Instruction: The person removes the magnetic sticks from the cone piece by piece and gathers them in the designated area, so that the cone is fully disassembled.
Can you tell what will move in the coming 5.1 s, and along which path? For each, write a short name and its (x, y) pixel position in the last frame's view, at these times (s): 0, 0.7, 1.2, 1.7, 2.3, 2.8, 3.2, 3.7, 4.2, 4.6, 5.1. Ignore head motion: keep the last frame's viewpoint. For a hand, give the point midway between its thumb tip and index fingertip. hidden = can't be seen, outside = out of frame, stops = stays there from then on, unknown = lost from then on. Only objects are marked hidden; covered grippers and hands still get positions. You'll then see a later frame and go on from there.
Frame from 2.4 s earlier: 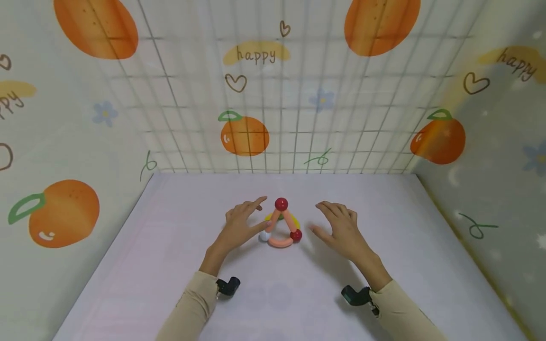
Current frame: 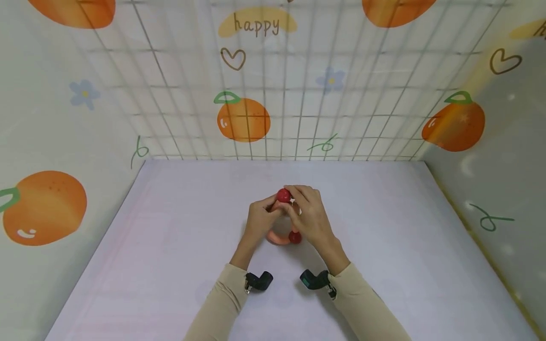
red magnetic ball: (283, 195) (313, 182) (315, 197) (315, 204) (324, 196) (334, 194) stops
straight pink magnetic stick: (293, 221) (293, 221) (293, 221) (293, 221) (293, 221) (293, 221) (293, 221) (293, 221) (290, 208) (304, 212) (309, 226)
right hand: (280, 197) (310, 182) (312, 197) (311, 205) (321, 198) (331, 193) (319, 186) (284, 193) (287, 198) (311, 207) (320, 225)

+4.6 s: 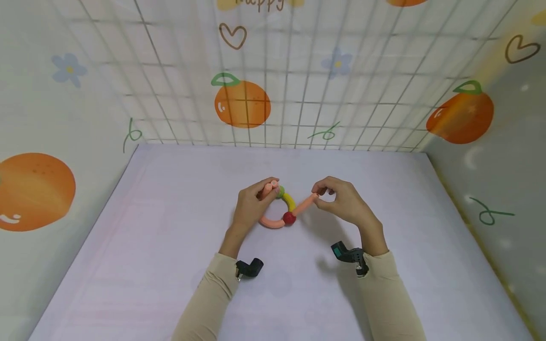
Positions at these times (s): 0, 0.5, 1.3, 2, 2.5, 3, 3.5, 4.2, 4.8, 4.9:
straight pink magnetic stick: (275, 185) (274, 184) (275, 186) (275, 186) (275, 186) (275, 186) (275, 186) (281, 189) (342, 170) (348, 185)
straight pink magnetic stick: (305, 204) (309, 218) (300, 214) hidden hidden hidden hidden hidden (314, 212) (314, 212)
straight pink magnetic stick: (267, 190) (266, 190) (263, 192) (244, 197) (235, 207) (235, 217) stops
left hand: (276, 185) (276, 185) (273, 185) (237, 189) (222, 205) (255, 195) (278, 189) stops
right hand: (311, 198) (320, 217) (287, 218) (284, 219) (284, 219) (289, 215) (278, 190) (278, 189) (350, 170) (359, 186)

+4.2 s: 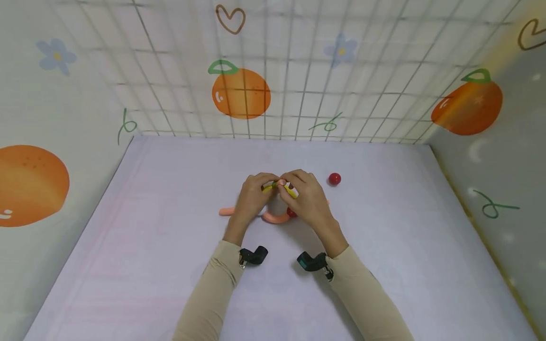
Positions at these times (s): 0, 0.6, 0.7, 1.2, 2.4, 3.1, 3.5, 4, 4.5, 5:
straight pink magnetic stick: (282, 183) (345, 163) (352, 179) (351, 193) stops
straight pink magnetic stick: hidden (315, 207) (315, 207) (315, 207) (315, 207) (317, 211) (324, 207) (317, 212) (315, 214) (339, 206)
red magnetic ball: (292, 212) (292, 212) (292, 212) (292, 212) (294, 211) (295, 210) (304, 210) (294, 211) stops
left hand: (278, 184) (279, 185) (280, 186) (279, 186) (292, 209) stops
right hand: (279, 183) (354, 164) (362, 180) (361, 193) (321, 206) (324, 212) (332, 207) (324, 215) (322, 217) (346, 209)

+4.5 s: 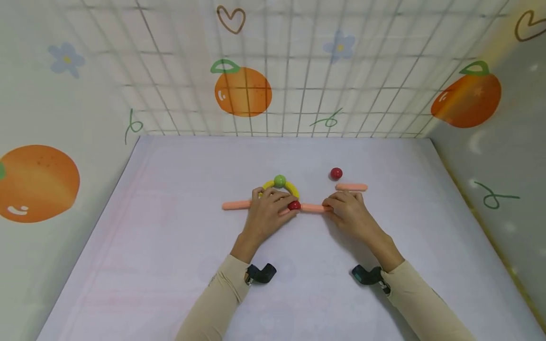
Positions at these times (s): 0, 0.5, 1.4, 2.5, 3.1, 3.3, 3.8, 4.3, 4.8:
straight pink magnetic stick: (317, 207) (340, 200) (351, 192) stops
straight pink magnetic stick: (237, 205) (237, 205) (237, 205) (253, 203) (254, 202) (251, 201) (252, 206) (253, 212) (269, 223)
red magnetic ball: (294, 205) (294, 205) (295, 205) (295, 205) (294, 203) (291, 200) (287, 192) (293, 189) (297, 180)
green magnetic ball: (280, 181) (280, 181) (280, 181) (280, 181) (282, 178) (279, 176) (266, 174) stops
curved pink magnetic stick: (283, 212) (283, 212) (281, 213) (281, 213) (278, 210) (274, 207) (272, 202) (280, 202) (291, 195)
curved yellow magnetic stick: (293, 189) (293, 189) (293, 189) (293, 189) (294, 187) (291, 184) (281, 179) (284, 178) (282, 173)
curved yellow magnetic stick: (268, 185) (268, 185) (268, 185) (268, 185) (268, 184) (265, 181) (255, 181) (258, 182) (262, 186)
left hand: (296, 205) (295, 206) (296, 205) (267, 194) (261, 199) (258, 195) (259, 195) (258, 198) (271, 200)
right hand: (323, 211) (347, 202) (358, 194) (347, 203) (321, 215) (323, 217) (323, 221) (320, 224) (295, 208)

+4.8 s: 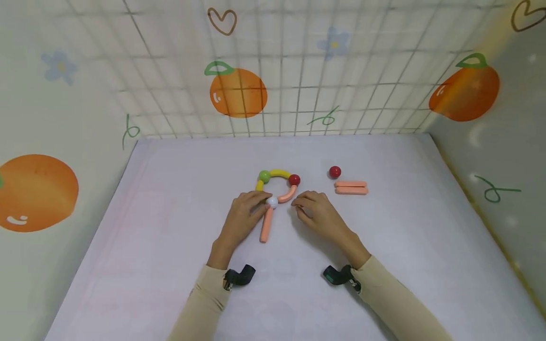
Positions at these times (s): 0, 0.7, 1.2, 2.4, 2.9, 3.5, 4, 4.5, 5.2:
straight pink magnetic stick: (267, 224) (280, 222) (283, 218) (296, 206) (315, 198) (350, 194) stops
red magnetic ball: (294, 180) (290, 178) (289, 175) (262, 176) stops
curved pink magnetic stick: (288, 195) (287, 194) (288, 192) (274, 185) stops
curved yellow magnetic stick: (280, 173) (275, 176) (273, 173) (248, 183) stops
curved yellow magnetic stick: (259, 187) (258, 200) (261, 197) (265, 210) (262, 209) (262, 209) (261, 208) (261, 209) (257, 209)
right hand: (293, 208) (287, 213) (283, 222) (300, 209) (320, 202) (355, 197) (357, 198) (357, 197) (307, 208)

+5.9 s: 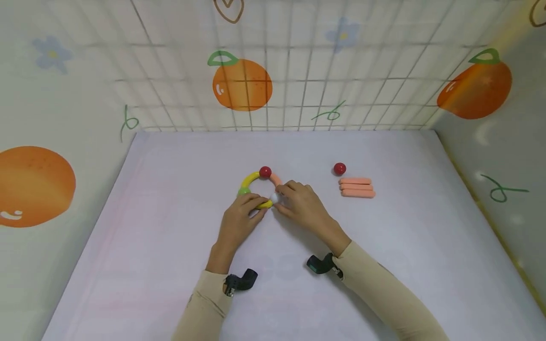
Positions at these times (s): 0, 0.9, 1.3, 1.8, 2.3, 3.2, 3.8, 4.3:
white magnetic ball: (276, 198) (287, 197) (335, 167) (358, 163) (354, 168) stops
green magnetic ball: (244, 192) (244, 192) (244, 192) (244, 192) (244, 192) (247, 193) (259, 200) (261, 198)
curved yellow magnetic stick: (263, 206) (263, 206) (264, 206) (264, 206) (264, 207) (262, 205) (275, 206) (283, 207)
left hand: (265, 206) (265, 207) (267, 208) (267, 208) (267, 208) (246, 192) (260, 200) (262, 199)
right hand: (275, 198) (285, 199) (332, 169) (355, 164) (350, 168) (315, 190) (281, 205) (285, 209)

